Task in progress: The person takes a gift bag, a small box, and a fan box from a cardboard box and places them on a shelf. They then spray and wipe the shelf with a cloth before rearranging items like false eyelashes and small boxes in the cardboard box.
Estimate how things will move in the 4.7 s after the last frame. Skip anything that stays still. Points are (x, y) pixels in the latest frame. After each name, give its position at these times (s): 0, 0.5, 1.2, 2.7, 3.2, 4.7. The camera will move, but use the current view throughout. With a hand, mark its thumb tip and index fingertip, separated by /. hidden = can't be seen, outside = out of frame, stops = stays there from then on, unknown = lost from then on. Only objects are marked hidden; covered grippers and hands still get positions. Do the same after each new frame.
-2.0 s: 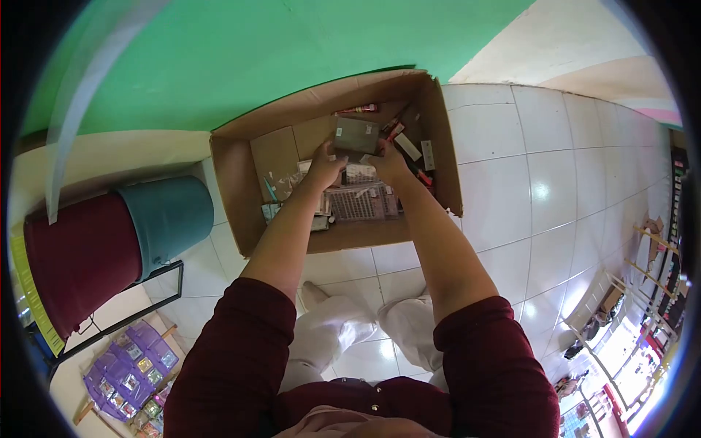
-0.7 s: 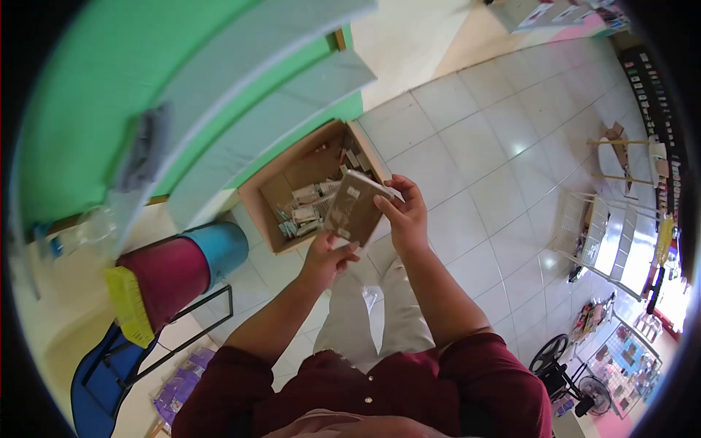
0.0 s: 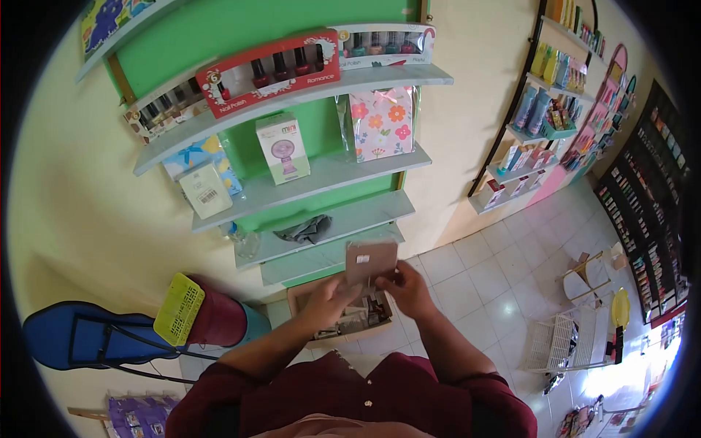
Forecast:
flat brown case in plastic wrap: (371, 263) (388, 152) (384, 138) stops
clear spray bottle with blue nozzle: (243, 240) (243, 240) (243, 240) (243, 240) (243, 240) (248, 294)
left hand: (357, 292)/(357, 285) (378, 167)/(368, 152) (378, 155)/(365, 148) (292, 380)/(279, 380) (275, 363)/(267, 363) (247, 269)/(248, 264)
right hand: (377, 282)/(379, 263) (399, 166)/(400, 149) (404, 151)/(405, 142) (438, 334)/(440, 326) (437, 318)/(440, 317) (301, 247)/(297, 225)

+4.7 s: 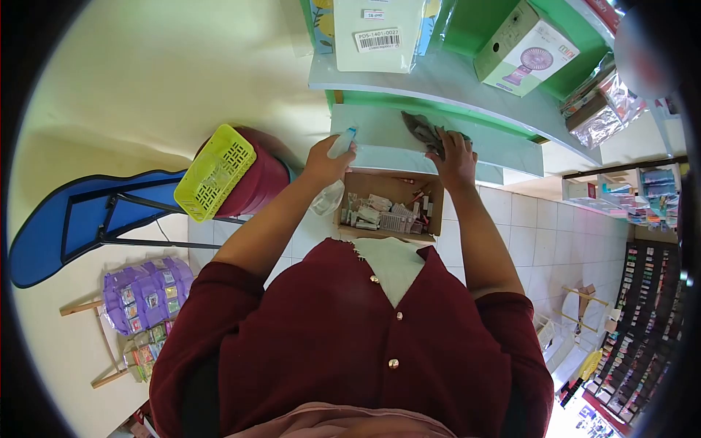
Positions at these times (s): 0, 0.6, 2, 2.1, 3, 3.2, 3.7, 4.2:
clear spray bottle with blue nozzle: (332, 182) (333, 170) (497, 173) (506, 181) (377, 195) (378, 186) (358, 155) (357, 150)
dark gray cloth: (430, 134) (474, 152) (543, 208) (542, 207) (533, 198) (520, 209) (522, 234) (486, 197)
left hand: (353, 154)/(354, 147) (379, 142)/(374, 141) (535, 169)/(526, 167) (545, 175)/(535, 170) (389, 189)/(378, 182) (393, 186)/(391, 170) (379, 155)/(372, 138) (370, 154)/(361, 140)
right hand: (432, 154)/(442, 126) (488, 165)/(490, 151) (548, 215)/(543, 216) (547, 214)/(543, 214) (538, 203)/(534, 201) (525, 215)/(520, 214) (522, 242)/(519, 238) (494, 210)/(489, 206)

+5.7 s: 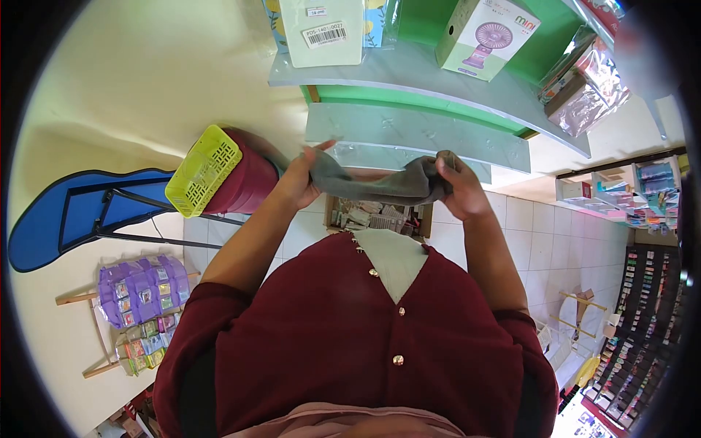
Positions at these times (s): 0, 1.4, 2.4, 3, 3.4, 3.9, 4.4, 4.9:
dark gray cloth: (378, 183) (372, 124) (383, 128) (381, 128) (375, 127) (387, 134) (407, 135) (405, 139)
left hand: (306, 143)/(327, 143) (349, 128)/(314, 112) (352, 124)/(330, 103) (352, 125)/(330, 104) (344, 121)/(318, 104) (369, 145)/(350, 114) (390, 137)/(376, 112) (383, 145)/(371, 119)
right hand: (438, 165)/(434, 159) (385, 152)/(405, 121) (392, 167)/(412, 129) (390, 170)/(410, 130) (388, 169)/(407, 130) (393, 166)/(416, 131) (400, 158)/(419, 124) (403, 171)/(429, 134)

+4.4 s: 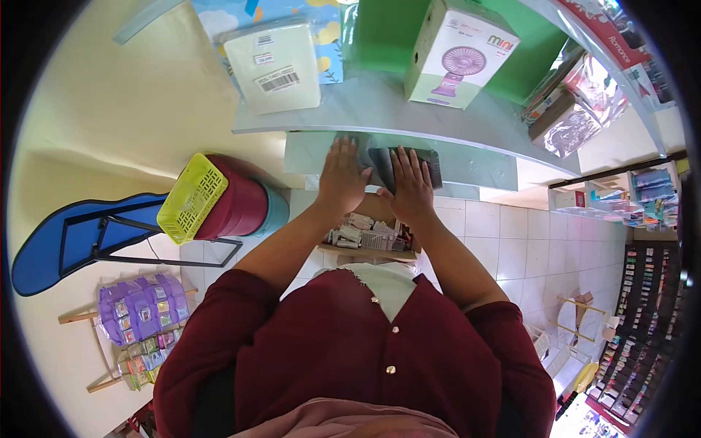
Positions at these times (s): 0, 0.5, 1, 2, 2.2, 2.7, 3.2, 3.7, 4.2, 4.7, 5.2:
dark gray cloth: (383, 164) (382, 168) (374, 165) (403, 156) (432, 156) (454, 176) (480, 171) (514, 176) (509, 186) (501, 170) (461, 164)
left hand: (366, 167)/(351, 142) (360, 176)/(347, 149) (356, 188)/(354, 160) (392, 170)/(382, 144) (421, 172)/(411, 145) (427, 183)/(427, 161) (460, 174)/(453, 154) (507, 184)/(508, 167) (498, 201)/(505, 180) (493, 184)/(492, 175) (447, 177)/(448, 156)
right hand: (377, 188)/(396, 151) (380, 201)/(407, 161) (367, 203)/(381, 162) (390, 186)/(409, 149) (421, 181)/(440, 147) (453, 203)/(468, 166) (487, 182)/(503, 158) (505, 190)/(518, 170) (493, 212)/(513, 183) unknown

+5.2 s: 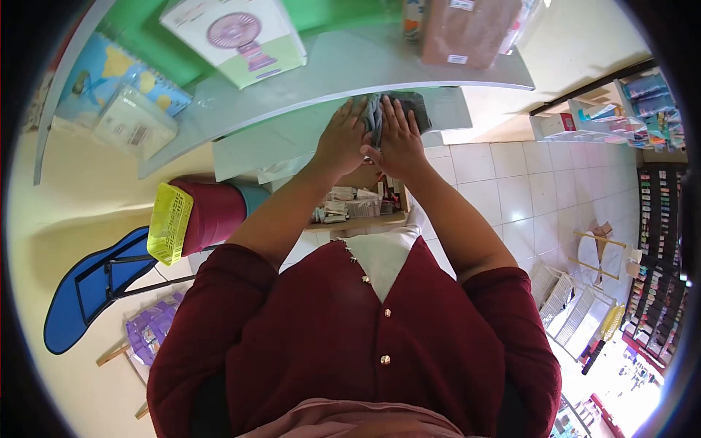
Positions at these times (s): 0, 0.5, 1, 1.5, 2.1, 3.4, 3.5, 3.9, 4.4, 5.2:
dark gray cloth: (381, 115) (263, 146) (263, 147) (356, 131) (264, 152) (233, 141) (237, 140) (299, 117) (431, 99) (483, 147)
left hand: (369, 134)/(365, 111) (260, 165)/(245, 141) (240, 156)/(225, 145) (341, 146)/(330, 123) (263, 152)/(239, 142) (240, 156)/(225, 144) (250, 152)/(228, 141) (321, 133)/(287, 116) (437, 125)/(420, 95) (482, 137)/(485, 143)
right hand: (359, 150)/(387, 105) (258, 186)/(266, 136) (355, 112)/(369, 95) (474, 108)/(459, 108) (464, 96)/(452, 95) (488, 118)/(461, 116) (486, 118)/(460, 114) (487, 124)/(462, 115) (492, 130)/(465, 115) (519, 147)/(480, 121)

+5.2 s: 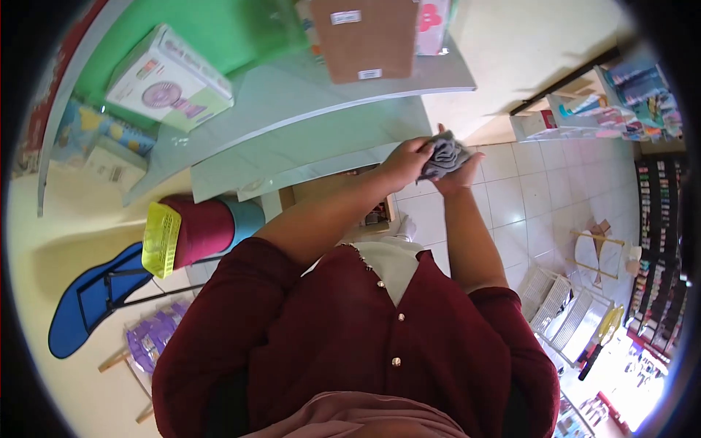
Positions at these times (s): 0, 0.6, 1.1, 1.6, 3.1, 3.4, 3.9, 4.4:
dark gray cloth: (442, 155) (197, 187) (217, 176) (249, 163) (365, 124) (424, 120) (358, 117) (436, 109)
left hand: (435, 146)/(442, 152) (199, 188)/(197, 181) (237, 193)/(240, 178) (269, 179)/(272, 165) (378, 131)/(343, 110) (436, 130)/(412, 100) (346, 106)/(344, 105) (436, 120)/(418, 97)
right hand: (486, 152)/(441, 128) (430, 133)/(417, 132) (435, 131)/(423, 129) (434, 130)/(422, 128) (466, 137)/(423, 137) (469, 140)/(420, 136) (474, 144)/(425, 134) (475, 143)/(424, 133)

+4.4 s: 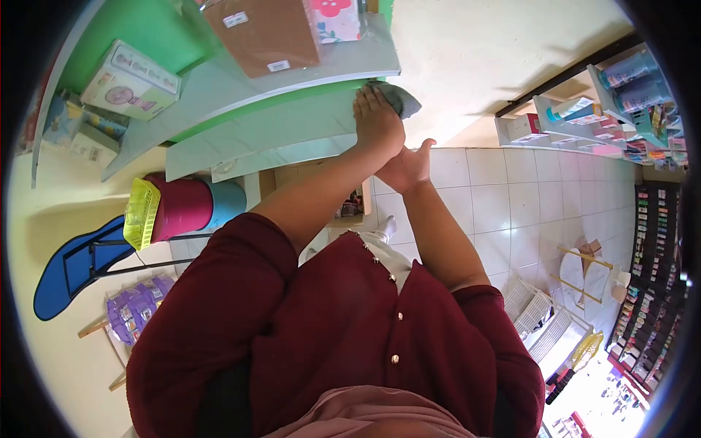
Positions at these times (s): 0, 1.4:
dark gray cloth: (393, 101) (307, 222)
left hand: (393, 112)/(374, 88) (287, 205)/(307, 215)
right hand: (434, 139)/(378, 125) (332, 228)/(327, 221)

